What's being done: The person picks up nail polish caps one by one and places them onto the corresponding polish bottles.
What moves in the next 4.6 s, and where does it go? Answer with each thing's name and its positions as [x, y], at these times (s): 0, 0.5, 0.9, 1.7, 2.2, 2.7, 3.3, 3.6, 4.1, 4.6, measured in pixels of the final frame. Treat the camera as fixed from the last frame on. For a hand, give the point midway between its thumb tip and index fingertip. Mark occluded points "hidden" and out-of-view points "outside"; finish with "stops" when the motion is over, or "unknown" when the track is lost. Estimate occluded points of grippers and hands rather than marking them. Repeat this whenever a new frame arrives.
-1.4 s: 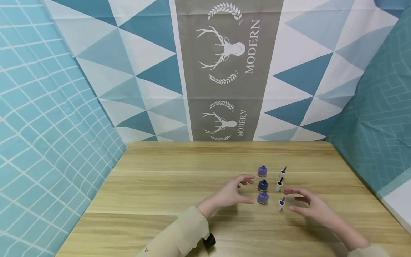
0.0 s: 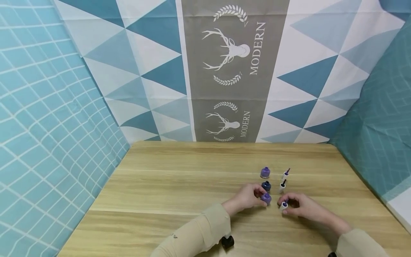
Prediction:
purple nail polish bottle: [266, 199] [263, 199] [257, 202] [245, 199] [236, 195] [230, 193] [228, 184] [228, 182] [229, 183] [230, 184]
white nail polish cap with brush: [284, 206] [283, 206] [283, 206] [283, 195] [280, 184] [276, 173] [268, 165] [264, 164] [260, 167] [256, 170]
left hand: [264, 202] [261, 202] [256, 206] [244, 203] [235, 198] [229, 196] [226, 187] stops
right hand: [279, 210] [279, 208] [279, 209] [279, 198] [275, 186] [273, 175] [266, 166] [263, 165] [257, 168] [251, 171]

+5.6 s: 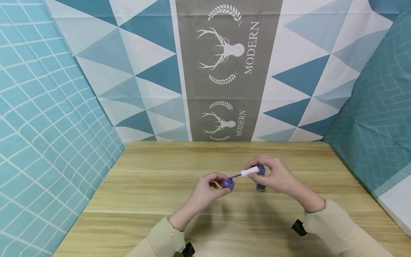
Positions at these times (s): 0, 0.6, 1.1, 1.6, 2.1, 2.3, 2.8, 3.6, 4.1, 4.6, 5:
white nail polish cap with brush: [249, 171] [248, 172] [246, 174] [244, 175] [242, 177] [241, 176] [239, 175] [238, 171] stops
right hand: [244, 173] [243, 175] [240, 177] [239, 178] [237, 179] [236, 179] [233, 178] [234, 175] [234, 175] [231, 167] [233, 168]

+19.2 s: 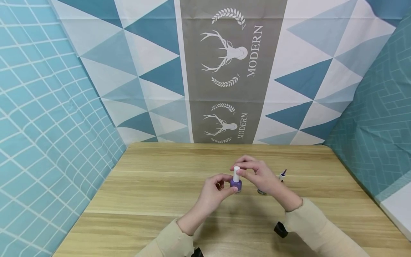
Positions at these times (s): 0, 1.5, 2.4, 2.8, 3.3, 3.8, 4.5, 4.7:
purple nail polish bottle: [236, 185] [197, 158] [189, 157] [191, 160] stops
white nail polish cap with brush: [236, 173] [196, 151] [187, 151] [189, 153] stops
left hand: [234, 186] [194, 158] [184, 158] [187, 160] [187, 161] [185, 162] [207, 171] [214, 172]
right hand: [230, 173] [287, 170] [281, 188] [276, 190] stops

